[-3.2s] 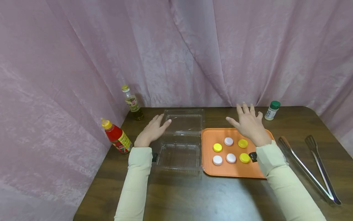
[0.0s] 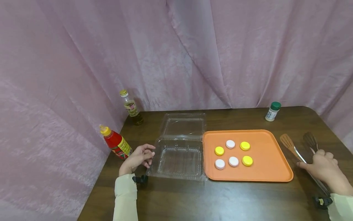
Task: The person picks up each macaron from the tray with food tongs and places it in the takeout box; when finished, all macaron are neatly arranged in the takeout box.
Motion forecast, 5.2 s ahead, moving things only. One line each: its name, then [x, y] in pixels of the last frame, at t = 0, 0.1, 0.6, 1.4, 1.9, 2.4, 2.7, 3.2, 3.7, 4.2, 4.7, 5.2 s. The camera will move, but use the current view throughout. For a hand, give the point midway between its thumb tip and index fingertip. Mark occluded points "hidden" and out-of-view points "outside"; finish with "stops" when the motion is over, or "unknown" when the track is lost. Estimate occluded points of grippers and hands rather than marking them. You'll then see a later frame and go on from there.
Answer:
metal food tongs: hidden [312, 162] [301, 156] [284, 153] [277, 153] [274, 154] [274, 153] [264, 149] [250, 147] [234, 145] [215, 147] [200, 147]
yellow macaron: [245, 145] [245, 145] [245, 145] [245, 145] [245, 145] [245, 145] [245, 145] [236, 141] [221, 139] [206, 140] [189, 145] [176, 148]
left hand: [154, 151] [154, 152] [153, 151] [152, 153] [152, 154] [152, 156] [151, 157] stops

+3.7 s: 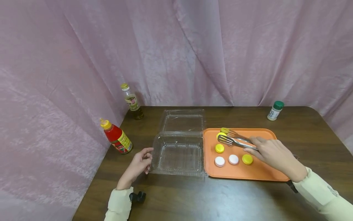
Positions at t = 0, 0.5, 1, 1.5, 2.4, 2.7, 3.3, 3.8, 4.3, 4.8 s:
metal food tongs: [252, 145] [236, 143] [216, 144] [201, 144] [192, 145] [193, 145] [207, 142] [229, 140] [245, 142] [256, 147]
yellow macaron: [222, 137] [206, 138] [189, 142] [176, 144] [171, 149] stops
right hand: [245, 148] [229, 145] [211, 145] [197, 147] [186, 147] [189, 149] [202, 145] [223, 144] [239, 145] [250, 150]

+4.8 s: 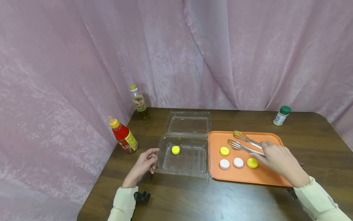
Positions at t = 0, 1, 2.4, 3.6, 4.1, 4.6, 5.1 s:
metal food tongs: [261, 150] [260, 151] [223, 143] [208, 148] [211, 147] [216, 146] [232, 146]
pale pink macaron: [236, 145] [233, 142] [196, 138] [186, 150] stops
right hand: [255, 153] [255, 155] [219, 147] [205, 153] [206, 152] [210, 149] [223, 148]

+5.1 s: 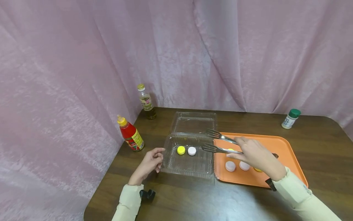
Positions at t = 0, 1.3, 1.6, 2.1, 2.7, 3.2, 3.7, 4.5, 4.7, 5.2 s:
metal food tongs: [238, 148] [261, 159] [260, 157] [258, 151] [249, 148] [236, 148] [231, 147] [223, 146] [223, 146] [227, 146]
yellow macaron: [231, 151] [231, 153] [231, 150] [227, 144] [218, 141] [208, 144] [205, 148] [202, 152] stops
right hand: [229, 150] [253, 163] [254, 162] [251, 155] [240, 150] [230, 150] [227, 153] [220, 152] [220, 153] [225, 153]

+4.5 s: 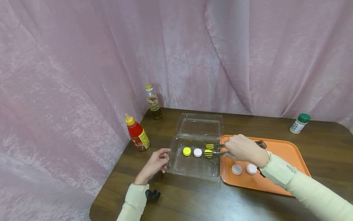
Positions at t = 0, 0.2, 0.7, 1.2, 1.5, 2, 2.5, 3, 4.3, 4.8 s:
metal food tongs: [229, 149] [230, 149] [235, 149] [244, 151] [251, 152] [260, 157] [273, 167] [287, 172] [303, 184] [297, 175]
yellow macaron: [267, 171] [267, 171] [267, 171] [267, 171] [267, 171] [267, 171] [267, 171] [267, 171] [266, 167] [259, 159]
right hand: [227, 155] [227, 156] [232, 156] [236, 152] [242, 154] [250, 157] [262, 165] [275, 170] [293, 186] [287, 177]

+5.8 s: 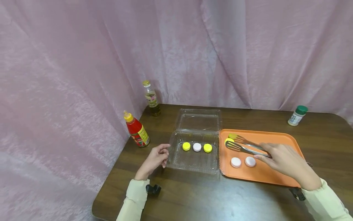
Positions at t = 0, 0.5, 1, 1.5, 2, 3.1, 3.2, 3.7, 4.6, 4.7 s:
metal food tongs: [264, 152] [249, 147] [234, 145] [216, 147] [208, 151] [212, 150] [213, 149] [223, 150] [243, 152] [247, 153]
yellow macaron: [229, 143] [215, 141] [202, 142] [189, 147] [185, 155] stops
right hand: [254, 155] [240, 149] [226, 148] [211, 150] [205, 157] [209, 155] [210, 154] [217, 152] [234, 153] [238, 154]

